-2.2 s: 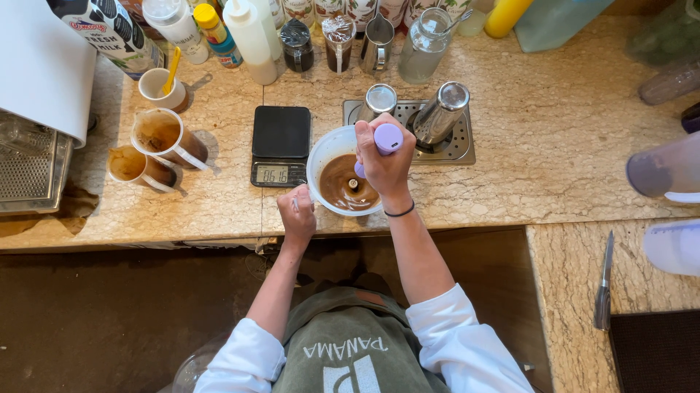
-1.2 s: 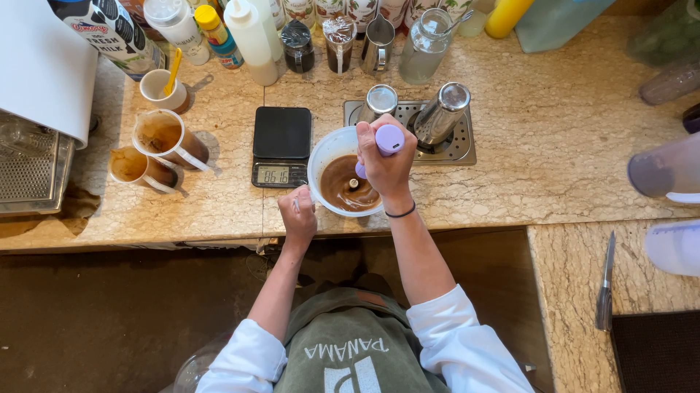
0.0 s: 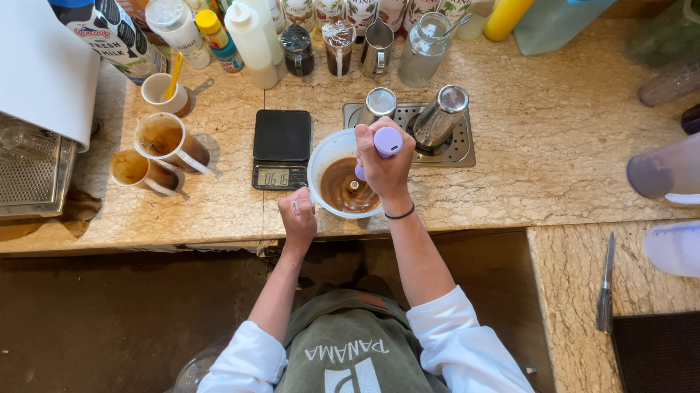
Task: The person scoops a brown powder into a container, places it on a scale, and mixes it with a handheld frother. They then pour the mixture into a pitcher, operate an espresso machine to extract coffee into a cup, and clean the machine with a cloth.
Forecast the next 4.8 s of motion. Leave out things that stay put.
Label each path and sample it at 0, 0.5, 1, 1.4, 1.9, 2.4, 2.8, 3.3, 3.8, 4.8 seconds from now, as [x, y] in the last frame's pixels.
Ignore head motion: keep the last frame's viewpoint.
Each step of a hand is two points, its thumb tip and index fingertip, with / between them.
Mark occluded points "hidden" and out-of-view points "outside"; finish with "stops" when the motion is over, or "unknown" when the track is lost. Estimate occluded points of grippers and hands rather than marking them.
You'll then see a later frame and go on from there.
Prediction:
purple handheld frother: [382, 147] [381, 148] [383, 148] [382, 148] [382, 147] [383, 149] [372, 158] [385, 165] [393, 168] [360, 132]
wire whisk attachment: [354, 186] [354, 186] [354, 186] [354, 186] [353, 186] [354, 194] [355, 201] [356, 210] [357, 218] [322, 182]
left hand: [305, 189]/[310, 215] [305, 189]/[311, 215] [305, 189]/[312, 215] [306, 189]/[311, 215] [305, 189]/[311, 216] [306, 190]/[310, 215] [299, 173]/[304, 198] [298, 172]/[304, 198] [297, 174]/[301, 197] [297, 176]/[298, 199]
right hand: [358, 125]/[362, 151] [360, 126]/[362, 151] [359, 125]/[362, 151] [359, 126]/[362, 151] [360, 125]/[362, 151] [360, 125]/[361, 150] [348, 138]/[350, 160] [361, 144]/[361, 165] [366, 146]/[374, 164] [352, 123]/[361, 111]

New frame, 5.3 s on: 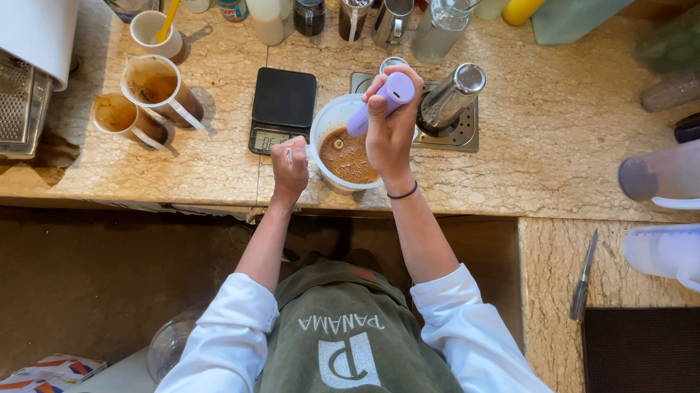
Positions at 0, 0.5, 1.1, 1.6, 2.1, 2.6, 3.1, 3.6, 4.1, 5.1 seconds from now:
purple handheld frother: [385, 102] [377, 108] [390, 124] [384, 110] [380, 115] [388, 109] [385, 110] [382, 112] stops
wire whisk attachment: [338, 144] [336, 150] [361, 177] [342, 147] [342, 162] [354, 155] [352, 156] [350, 159] stops
right hand: [377, 96]/[385, 74] [376, 107]/[376, 82] [387, 130]/[384, 90] [384, 110]/[393, 76] [376, 118]/[383, 79] [383, 109]/[387, 75] [381, 108]/[385, 78] [376, 110]/[380, 79] [375, 113]/[378, 80] [372, 119]/[379, 77]

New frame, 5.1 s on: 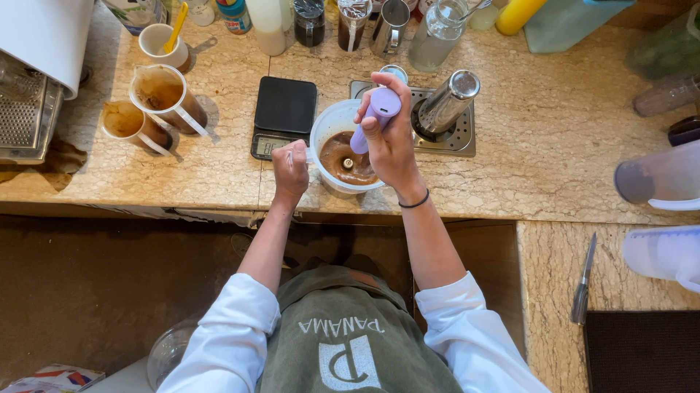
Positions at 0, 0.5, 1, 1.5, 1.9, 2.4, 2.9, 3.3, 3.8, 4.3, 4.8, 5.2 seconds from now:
purple handheld frother: [376, 116] [384, 110] [412, 110] [536, 144] [477, 166] [469, 160] [477, 160] [489, 162] [458, 221] [371, 252] [298, 230] [259, 194]
wire whisk attachment: [348, 163] [351, 155] [356, 145] [405, 122] [500, 144] [504, 141] [513, 138] [569, 153] [536, 180] [571, 120] outside hidden
left hand: [301, 142]/[300, 167] [302, 142]/[300, 167] [301, 142]/[299, 167] [302, 143]/[301, 169] [297, 147]/[305, 174] [294, 150]/[304, 175] [294, 151]/[303, 172] [316, 173]/[300, 172] [464, 238]/[457, 225] [393, 252]/[384, 253] [322, 233]/[310, 240] [284, 183]/[275, 177]
right hand: [368, 118]/[374, 79] [377, 116]/[381, 75] [407, 124]/[418, 74] [604, 154]/[601, 130] [478, 165]/[479, 158] [450, 163]/[438, 155] [503, 164]/[514, 160] [523, 154]/[515, 152] [488, 202]/[470, 205] [542, 165]/[538, 152] [471, 2]/[480, 0] outside

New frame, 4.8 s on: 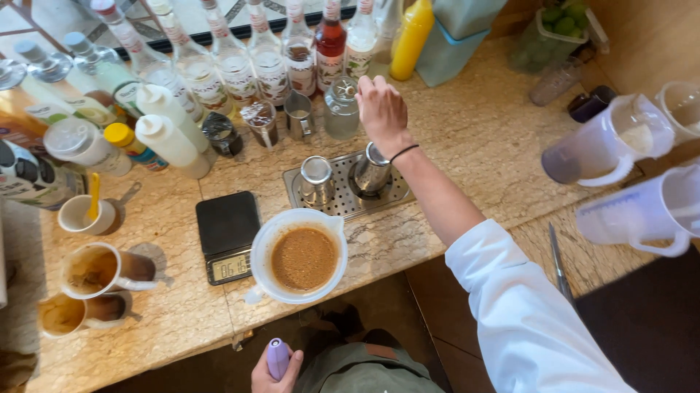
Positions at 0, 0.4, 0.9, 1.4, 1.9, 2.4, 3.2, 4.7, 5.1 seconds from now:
clear plastic pitcher with brown mixture: [300, 257] [300, 257] [312, 265] [468, 225] [575, 165] [580, 156] [587, 149] [671, 247] outside
purple handheld frother: [278, 359] [224, 349] [268, 333] [415, 283] [527, 202] [535, 202] [495, 247] [551, 254] [688, 217]
empty translucent measuring pitcher: [645, 210] [645, 210] [645, 210] [645, 210] [645, 210] [645, 213] [515, 264] [481, 171] [481, 171]
left hand: [303, 351]/[293, 364] [246, 326]/[235, 323] [291, 318]/[294, 333] [441, 271]/[434, 279] [554, 192]/[542, 200] [562, 198]/[544, 203] [527, 246]/[499, 235] [557, 244]/[546, 252] outside
right hand: [355, 98]/[363, 96] [302, 113]/[312, 97] [340, 233]/[334, 226] [503, 198]/[489, 193] [653, 175]/[654, 162] outside [599, 278]/[604, 270] outside outside

